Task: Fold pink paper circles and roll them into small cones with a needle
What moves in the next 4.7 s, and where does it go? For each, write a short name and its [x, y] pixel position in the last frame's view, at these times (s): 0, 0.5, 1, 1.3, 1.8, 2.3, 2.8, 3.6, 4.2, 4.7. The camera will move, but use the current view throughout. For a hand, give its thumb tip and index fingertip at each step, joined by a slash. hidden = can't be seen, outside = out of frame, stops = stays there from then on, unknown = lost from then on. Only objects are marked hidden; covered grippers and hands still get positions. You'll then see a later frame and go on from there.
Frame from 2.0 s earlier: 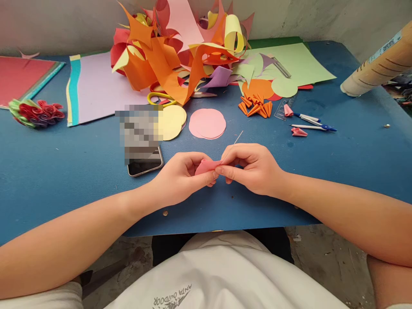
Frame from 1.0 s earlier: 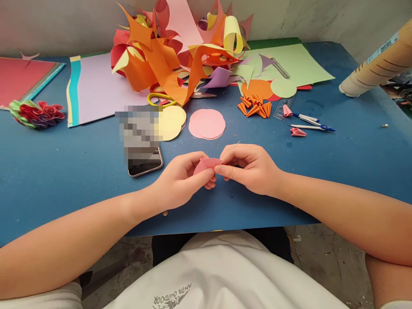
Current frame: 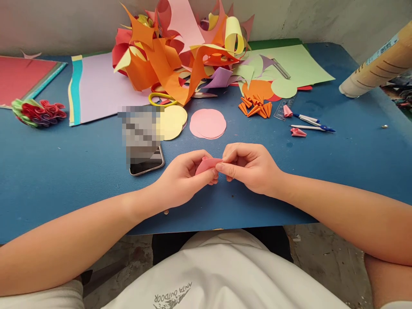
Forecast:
pink paper circle: [207, 164] [207, 163] [207, 162] [206, 169] [207, 169] [207, 168] [206, 172] [207, 170] stops
left hand: [223, 174]/[219, 175] [220, 171]/[216, 173] [218, 167]/[215, 174] [214, 170]/[212, 178] [213, 170]/[209, 181] [210, 170]/[209, 180] [209, 174]/[210, 184] [212, 171]/[208, 180] [214, 172]/[212, 179] [216, 171]/[203, 183]
right hand: [214, 173]/[225, 172] [214, 169]/[216, 168] [215, 167]/[216, 167] [218, 170]/[220, 169] [217, 170]/[219, 171] [215, 174]/[217, 172] [217, 174]/[220, 175] [214, 172]/[218, 172] [213, 172]/[218, 171] [214, 174]/[226, 176]

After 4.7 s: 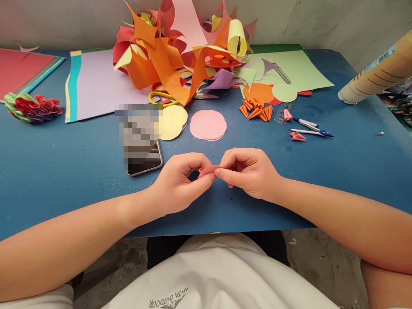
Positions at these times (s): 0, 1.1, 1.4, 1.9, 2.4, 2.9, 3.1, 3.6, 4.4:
thin metal needle: hidden [220, 158] [221, 155] [223, 153] [225, 152] stops
left hand: [216, 174]/[203, 185] [213, 173]/[208, 186] [214, 172]/[205, 185] [215, 170]/[213, 176] [215, 171]/[207, 183] [217, 172]/[212, 178] stops
right hand: [214, 177]/[226, 179] [212, 173]/[212, 169] [215, 170]/[212, 174] [216, 168]/[216, 170] [214, 174]/[221, 172] [213, 175]/[220, 170] [215, 172]/[219, 172] [213, 174]/[219, 168] [214, 171]/[219, 168]

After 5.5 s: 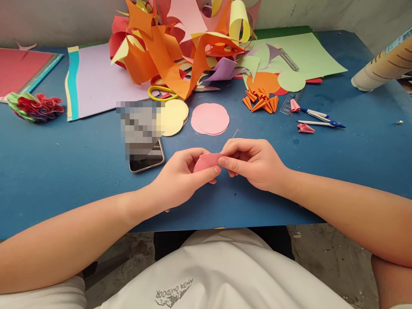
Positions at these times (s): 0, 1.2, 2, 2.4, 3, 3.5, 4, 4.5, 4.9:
pink paper circle: [206, 161] [206, 166] [207, 166] [207, 167] [208, 167] [208, 165] [208, 168] [212, 165] [212, 168]
thin metal needle: [229, 142] [228, 149] hidden hidden hidden [230, 146] [231, 149] [232, 147] [232, 152]
left hand: [225, 177]/[220, 171] [222, 178]/[217, 178] [220, 172]/[216, 177] [219, 172]/[216, 179] [221, 172]/[216, 181] [221, 170]/[220, 178] [218, 171]/[216, 180] [219, 169]/[217, 176] [220, 172]/[217, 180]
right hand: [216, 166]/[219, 163] [216, 174]/[224, 173] [219, 169]/[220, 171] [220, 170]/[220, 175] [220, 171]/[222, 174] [219, 168]/[220, 169] [220, 170]/[221, 173] [217, 174]/[228, 168] [219, 177]/[234, 174]

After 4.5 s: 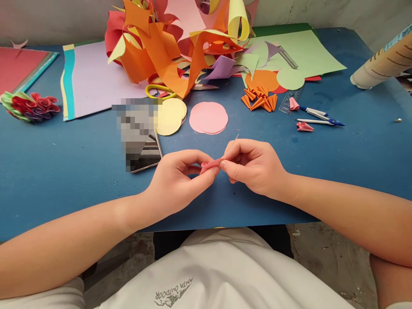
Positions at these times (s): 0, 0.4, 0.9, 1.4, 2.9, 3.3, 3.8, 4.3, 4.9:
right hand: [215, 174]/[226, 167] [217, 177]/[232, 173] [219, 173]/[226, 173] [217, 172]/[218, 172] [216, 179]/[228, 172] [215, 179]/[227, 171] [214, 170]/[218, 165] stops

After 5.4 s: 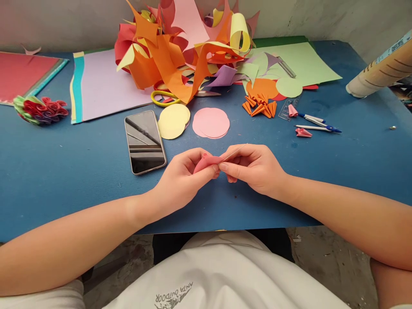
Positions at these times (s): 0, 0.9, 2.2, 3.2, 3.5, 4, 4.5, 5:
pink paper circle: [207, 162] [207, 163] [208, 165] [210, 168] stops
left hand: [221, 166]/[217, 170] [223, 167]/[220, 172] [223, 168]/[220, 173] [224, 176]/[218, 179] [223, 174]/[216, 178] [225, 179]/[219, 185] [225, 179]/[219, 183] [221, 175]/[218, 179]
right hand: [218, 169]/[218, 166] [218, 172]/[222, 166] [218, 169]/[221, 168] [219, 174]/[225, 171] [217, 175]/[220, 171] [219, 179]/[228, 175] [220, 174]/[232, 176] [221, 172]/[223, 171]

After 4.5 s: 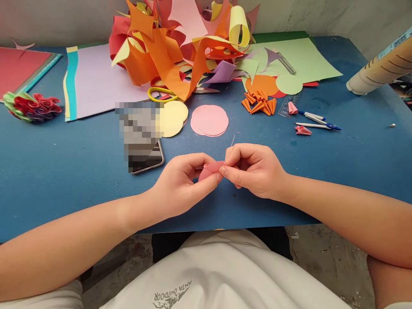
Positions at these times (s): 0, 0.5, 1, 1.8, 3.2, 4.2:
pink paper circle: [210, 169] [209, 167] [208, 164] [208, 168] [214, 180] [205, 160]
thin metal needle: [230, 148] [234, 148] [230, 145] [232, 149] hidden [208, 137]
left hand: [224, 178]/[218, 182] [220, 174]/[217, 178] [222, 173]/[218, 174] [221, 173]/[220, 180] [231, 184]/[216, 196] [221, 162]/[213, 174]
right hand: [219, 173]/[231, 175] [219, 171]/[222, 170] [217, 170]/[219, 165] [216, 176]/[224, 171] [222, 180]/[234, 183] [218, 169]/[221, 171]

